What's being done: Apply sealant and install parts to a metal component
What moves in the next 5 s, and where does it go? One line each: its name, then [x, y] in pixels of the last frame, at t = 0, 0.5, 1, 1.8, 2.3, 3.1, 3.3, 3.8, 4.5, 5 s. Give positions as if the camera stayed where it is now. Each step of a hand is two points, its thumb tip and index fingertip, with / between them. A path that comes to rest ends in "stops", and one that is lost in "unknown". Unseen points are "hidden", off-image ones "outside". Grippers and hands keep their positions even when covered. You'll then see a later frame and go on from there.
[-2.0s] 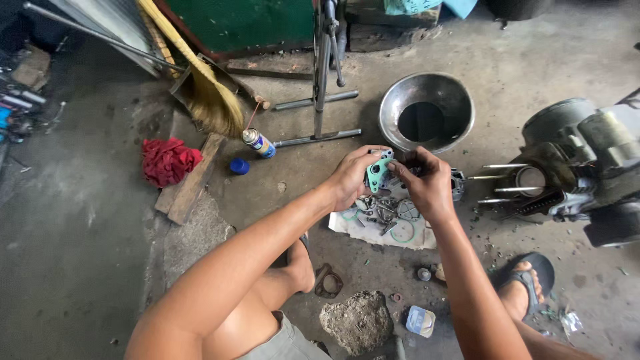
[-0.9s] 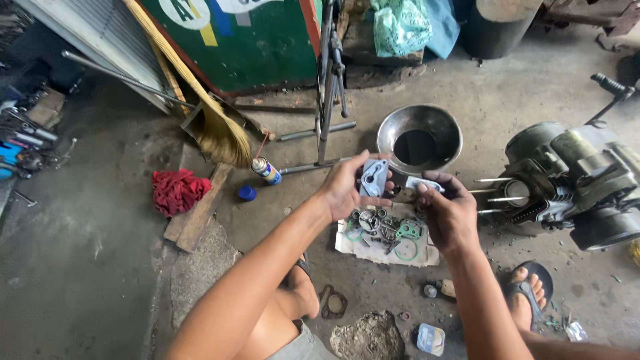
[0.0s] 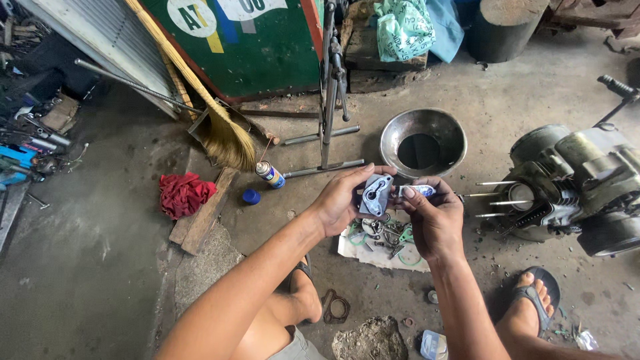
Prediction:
gray metal cover plate: [375, 195] [380, 185] [390, 182] [380, 178] [388, 189] [376, 153] [377, 147] [389, 149] [400, 153] [407, 155]
small blue and white sealant tube: [418, 191] [406, 207] [405, 211] [394, 217] [397, 221] [399, 181] [415, 164] [407, 181] [419, 193] [419, 191]
left hand: [374, 165]/[393, 171] [378, 167]/[392, 158] [391, 176]/[405, 162] [372, 175]/[386, 157] [392, 197]/[402, 174] [360, 138]/[380, 129] [358, 134]/[378, 122] [381, 143]/[392, 123] [390, 148]/[401, 126] [404, 163]/[404, 136]
right hand: [407, 187]/[414, 184] [377, 197]/[383, 190] [385, 200]/[389, 199] [387, 195]/[389, 196] [389, 196]/[391, 203] [391, 167]/[388, 158] [411, 146]/[411, 140] [399, 160]/[401, 158] [404, 173]/[401, 164] [405, 169]/[405, 173]

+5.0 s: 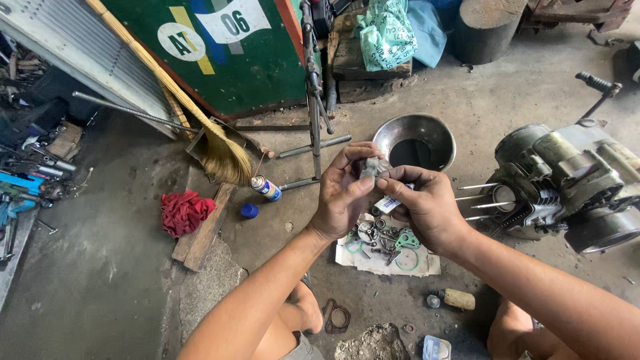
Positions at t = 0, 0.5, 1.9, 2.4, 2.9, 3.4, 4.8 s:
gray metal cover plate: [373, 170] [372, 171] [374, 175] [355, 181] [355, 183] [355, 179] [201, 167]
small blue and white sealant tube: [390, 202] [388, 211] [391, 206] [383, 216] [380, 216] [417, 247] [309, 226]
left hand: [370, 178]/[370, 152] [358, 170]/[372, 145] [357, 166]/[383, 152] [335, 186]/[349, 158] [341, 187]/[345, 162] [335, 155]/[364, 150] [190, 157]/[204, 135]
right hand: [374, 182]/[376, 186] [370, 192]/[375, 184] [377, 189]/[378, 181] [373, 197]/[376, 197] [368, 198]/[372, 195] [412, 247]/[414, 246] [495, 312]/[496, 307]

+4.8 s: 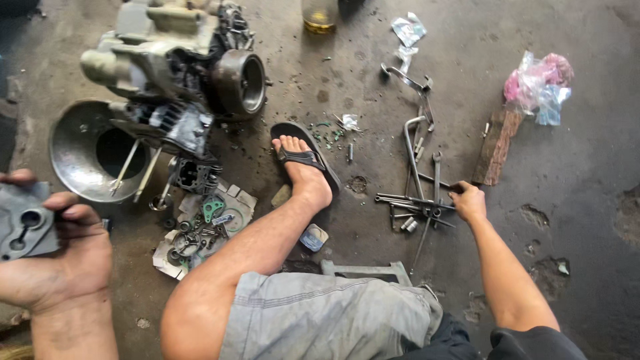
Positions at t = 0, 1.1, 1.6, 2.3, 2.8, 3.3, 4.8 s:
gray metal cover plate: [24, 222] [143, 191] [154, 195] [130, 202] [152, 183] [152, 179] [113, 217]
thin dark screwdriver: [440, 183] hidden [190, 192] [176, 212] [190, 198] [200, 191] [160, 218]
left hand: outside/[2, 182] [99, 173]/[138, 159] [123, 186]/[151, 170] [140, 205]/[117, 168] [166, 193]/[123, 155] [179, 189]/[123, 149] [139, 217]/[85, 200]
right hand: [452, 194]/[451, 189] [397, 259]/[376, 236] [201, 198]/[181, 184] [171, 219]/[152, 208] [190, 206]/[163, 194] [195, 202]/[176, 191] [152, 230]/[135, 224]

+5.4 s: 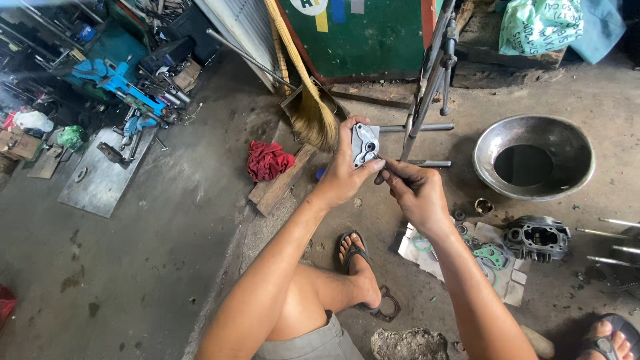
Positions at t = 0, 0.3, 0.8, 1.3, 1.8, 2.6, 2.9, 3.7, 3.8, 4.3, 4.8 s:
gray metal cover plate: [365, 145] [368, 146] [368, 151] [370, 152] [371, 153] [376, 153] [375, 154] [375, 155] [375, 155] [374, 156] [378, 159]
thin dark screwdriver: [397, 173] [401, 175] [400, 179] [402, 181] [402, 178] [405, 182] [405, 184] [404, 184] [403, 185] [404, 186] [407, 192]
left hand: [381, 162]/[365, 123] [383, 161]/[367, 123] [384, 167]/[370, 126] [386, 169]/[373, 130] [385, 172]/[373, 131] [387, 170]/[376, 126] [389, 174]/[376, 130] [389, 174]/[376, 131] [389, 173]/[377, 130] [388, 174]/[376, 132] [388, 176]/[380, 134]
right hand: [383, 175]/[379, 162] [388, 175]/[384, 162] [385, 179]/[383, 166] [388, 180]/[385, 166] [391, 180]/[387, 164] [390, 181]/[387, 171] [391, 182]/[388, 172] [391, 185]/[389, 172] [391, 185]/[389, 172] [392, 186]/[389, 173] [396, 193]/[391, 179]

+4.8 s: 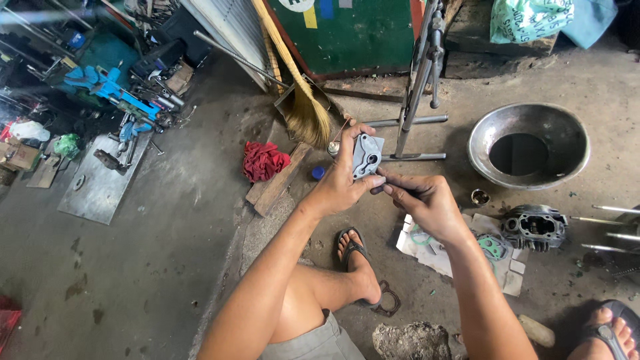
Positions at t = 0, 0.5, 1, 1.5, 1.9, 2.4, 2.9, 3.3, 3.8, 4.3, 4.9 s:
gray metal cover plate: [367, 155] [369, 154] [371, 151] [370, 152] [369, 151] [370, 155] [373, 155] [393, 168] [389, 161] [379, 152] [381, 155]
thin dark screwdriver: [398, 187] [401, 187] [400, 180] [402, 179] [402, 179] [400, 184] [406, 179] [418, 174] [430, 161] [404, 181] [403, 185]
left hand: [377, 172]/[367, 130] [382, 175]/[370, 131] [381, 170]/[371, 128] [384, 169]/[373, 128] [386, 169]/[374, 127] [383, 174]/[373, 132] [386, 174]/[377, 132] [384, 192]/[399, 143] [394, 183]/[394, 138] [365, 134]/[383, 128] [370, 136]/[385, 130]
right hand: [387, 189]/[381, 175] [388, 188]/[384, 173] [387, 184]/[384, 168] [390, 184]/[386, 171] [388, 182]/[384, 169] [385, 185]/[381, 173] [391, 178]/[391, 164] [387, 178]/[402, 153] [435, 161]/[422, 149] [387, 176]/[394, 178] [389, 176]/[395, 183]

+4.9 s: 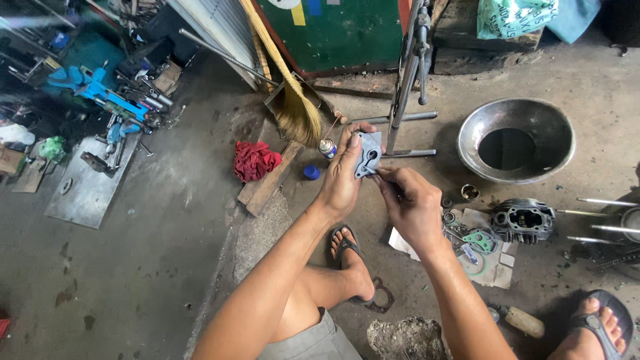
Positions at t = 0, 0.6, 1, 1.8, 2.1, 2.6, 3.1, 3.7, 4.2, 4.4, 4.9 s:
gray metal cover plate: [368, 154] [367, 155] [369, 157] [352, 157] [353, 156] [390, 177] [374, 156] [376, 159] [382, 161] [391, 168] [395, 173]
small blue and white sealant tube: [470, 255] [470, 255] [470, 255] [470, 255] [470, 255] [470, 255] [470, 255] [475, 250] [444, 170] [440, 181] [438, 191]
thin dark screwdriver: [390, 184] [391, 194] [411, 182] [428, 184] [424, 189] [449, 181] [413, 283] [410, 295] stops
left hand: [356, 136]/[371, 128] [353, 137]/[370, 128] [356, 138]/[373, 131] [371, 149]/[364, 140] [381, 168]/[364, 147] [395, 148]/[397, 163] [364, 125]/[389, 131] [370, 131]/[393, 132] [416, 167]/[409, 155] [426, 176]/[419, 162] [429, 175]/[423, 168]
right hand: [376, 175]/[382, 182] [370, 184]/[376, 188] [380, 177]/[389, 182] [400, 170]/[400, 165] [374, 184]/[377, 177] [388, 176]/[393, 164] [400, 264]/[405, 263] [464, 258]/[476, 259] [435, 170]/[437, 166] [421, 170]/[419, 173] [420, 177]/[425, 179]

